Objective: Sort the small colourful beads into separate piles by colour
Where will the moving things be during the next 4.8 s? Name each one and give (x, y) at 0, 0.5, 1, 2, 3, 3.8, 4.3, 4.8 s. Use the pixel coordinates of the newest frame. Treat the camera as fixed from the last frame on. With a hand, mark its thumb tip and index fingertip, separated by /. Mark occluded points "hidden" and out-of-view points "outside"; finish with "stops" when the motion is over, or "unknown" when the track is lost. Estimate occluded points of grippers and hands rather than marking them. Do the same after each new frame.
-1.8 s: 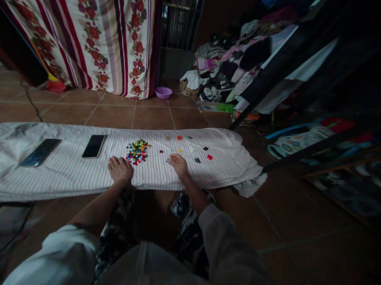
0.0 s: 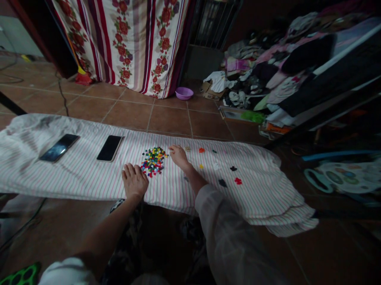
dark grey bead: hidden (165, 155) (164, 157) (167, 155) (226, 182) (226, 183) (225, 182) hidden
right hand: (172, 152)/(168, 149) (166, 158)/(164, 156) (165, 159)/(165, 157) (169, 157)/(165, 154) (229, 184)/(225, 180) (229, 188)/(223, 181) (228, 187)/(225, 179) (224, 182)/(220, 175)

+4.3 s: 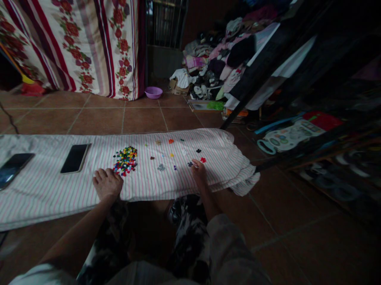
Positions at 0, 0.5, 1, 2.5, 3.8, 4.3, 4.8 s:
black bead: hidden hidden hidden (133, 167) (155, 166) (193, 163) (202, 152)
right hand: (194, 166)/(192, 161) (189, 162)/(186, 158) (141, 172)/(136, 169) (135, 168)/(134, 166) (156, 169)/(155, 166) (194, 166)/(193, 162) (204, 154)/(202, 151)

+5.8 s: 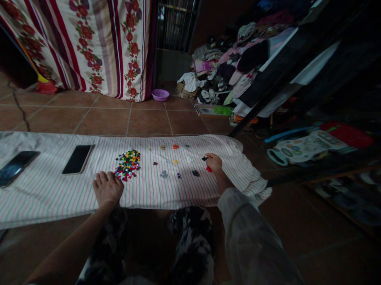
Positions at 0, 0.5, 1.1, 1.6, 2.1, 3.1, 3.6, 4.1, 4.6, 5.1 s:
black bead: hidden hidden hidden hidden hidden hidden (125, 167) (128, 172) (170, 168) (183, 173)
right hand: (209, 161)/(205, 156) (208, 157)/(205, 154) (182, 153)/(180, 150) (133, 172)/(128, 171) (132, 167)/(128, 167) (131, 166)/(129, 168) (129, 167)/(127, 168) (130, 173)/(127, 172) (172, 172)/(169, 169) (186, 176)/(183, 172)

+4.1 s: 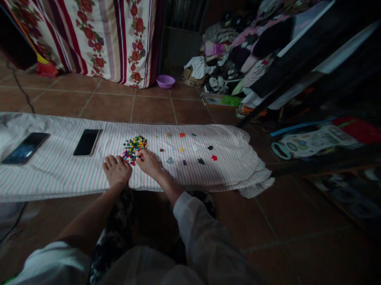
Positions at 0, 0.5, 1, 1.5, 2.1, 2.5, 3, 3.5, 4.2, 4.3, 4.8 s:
black bead: (138, 156) (178, 155) (191, 160) (189, 155) (189, 157) (191, 154) (212, 147) stops
right hand: (139, 158)/(137, 156) (180, 158)/(177, 155) (193, 163)/(191, 159) (190, 159)/(188, 156) (192, 160)/(189, 154) (194, 159)/(191, 154) (215, 149)/(211, 146) unknown

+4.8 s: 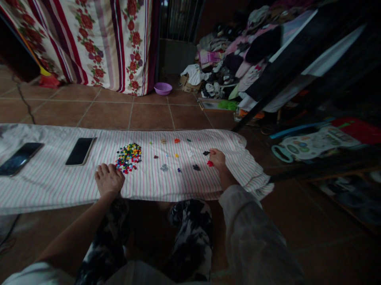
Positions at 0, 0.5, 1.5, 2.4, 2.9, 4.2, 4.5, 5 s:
brown bead: hidden hidden hidden (137, 169) (139, 167) (155, 155) stops
right hand: (213, 155)/(209, 151) (212, 153)/(209, 150) (142, 174)/(137, 172) (138, 170)/(137, 169) (140, 169)/(138, 166) (158, 158)/(153, 154) stops

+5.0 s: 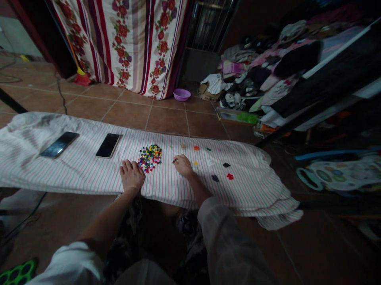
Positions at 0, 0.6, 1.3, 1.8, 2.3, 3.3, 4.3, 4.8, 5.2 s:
brown bead: hidden hidden (158, 162) (166, 160) (177, 159) (175, 160) (174, 160) hidden hidden
right hand: (177, 162)/(173, 161) (162, 165)/(158, 163) (159, 164)/(158, 163) (166, 162)/(164, 160) (180, 160)/(175, 159) (171, 164)/(173, 160) (174, 163)/(173, 159) (175, 160)/(174, 157) (166, 161)/(163, 158)

